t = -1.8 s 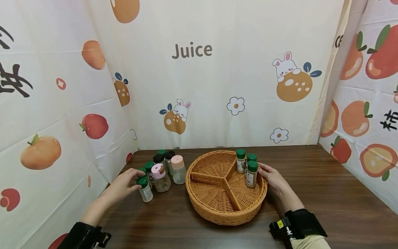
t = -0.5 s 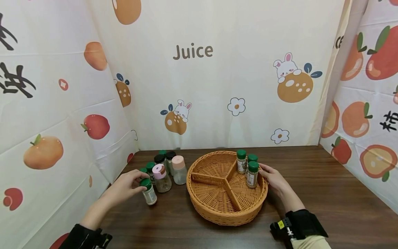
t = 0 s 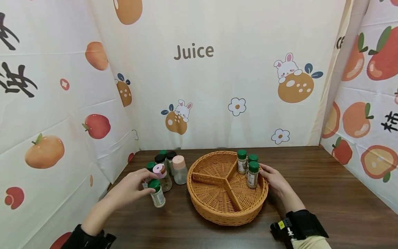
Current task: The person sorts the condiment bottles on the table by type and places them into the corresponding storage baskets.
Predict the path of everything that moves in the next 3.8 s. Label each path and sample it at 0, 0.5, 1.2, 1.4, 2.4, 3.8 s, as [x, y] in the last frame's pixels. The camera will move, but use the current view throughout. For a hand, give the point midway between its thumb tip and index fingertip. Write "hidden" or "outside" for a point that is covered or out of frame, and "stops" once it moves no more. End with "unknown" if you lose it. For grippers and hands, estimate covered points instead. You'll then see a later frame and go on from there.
green-capped spice jar with white contents: [157, 194] [167, 202] [190, 218] [198, 227] [226, 244] [246, 197]
left hand: [156, 186] [167, 195] [192, 214] [200, 224] outside [250, 192]

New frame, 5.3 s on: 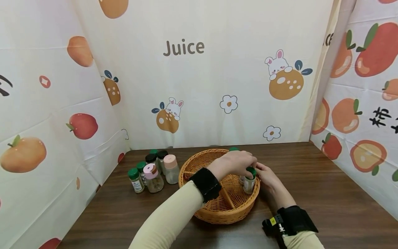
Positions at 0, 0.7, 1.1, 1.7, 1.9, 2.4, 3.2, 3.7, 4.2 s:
left hand: [253, 176] [250, 173] [243, 174] [232, 179] [227, 181] [214, 182] [183, 186] [153, 171] [132, 169]

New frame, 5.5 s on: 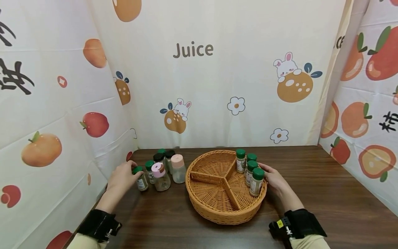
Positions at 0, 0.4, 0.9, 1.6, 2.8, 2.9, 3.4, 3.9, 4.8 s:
green-capped spice jar with dark contents: [141, 179] [137, 178] [139, 176] [146, 175] [173, 181] [175, 182] [186, 187] [196, 194] [229, 185]
left hand: [137, 172] [134, 171] [135, 169] [143, 166] [171, 173] [172, 174] [186, 179] [197, 187] [232, 179]

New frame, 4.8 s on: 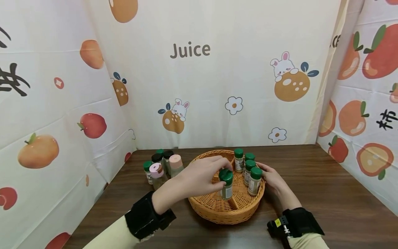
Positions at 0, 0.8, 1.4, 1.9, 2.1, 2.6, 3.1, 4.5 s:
green-capped spice jar with dark contents: [226, 185] [247, 188] [251, 190] stops
left hand: [230, 179] [250, 183] [255, 185] [252, 181] [247, 180] [230, 180] [202, 175] [146, 167]

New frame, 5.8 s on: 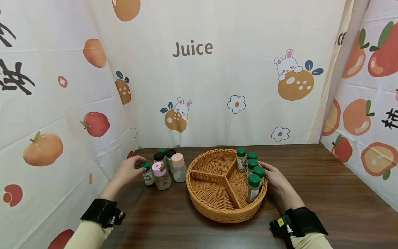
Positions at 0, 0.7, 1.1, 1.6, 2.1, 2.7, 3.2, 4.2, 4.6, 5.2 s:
green-capped spice jar with patterned label: [147, 174] [144, 175] [147, 178] [152, 181] [157, 182] [166, 182] [178, 184] [202, 187] [217, 185] [226, 179]
left hand: [144, 166] [141, 168] [145, 170] [149, 174] [154, 176] [164, 176] [176, 178] [202, 181] [217, 178] [227, 170]

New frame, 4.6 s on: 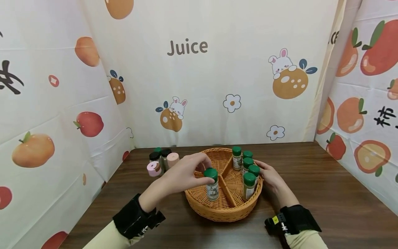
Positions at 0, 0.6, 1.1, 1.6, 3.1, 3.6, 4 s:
green-capped spice jar with patterned label: [212, 184] [221, 178] [225, 171] [230, 164] [236, 163] stops
left hand: [212, 177] [222, 169] [227, 163] [233, 158] [238, 158] [232, 158] [222, 153]

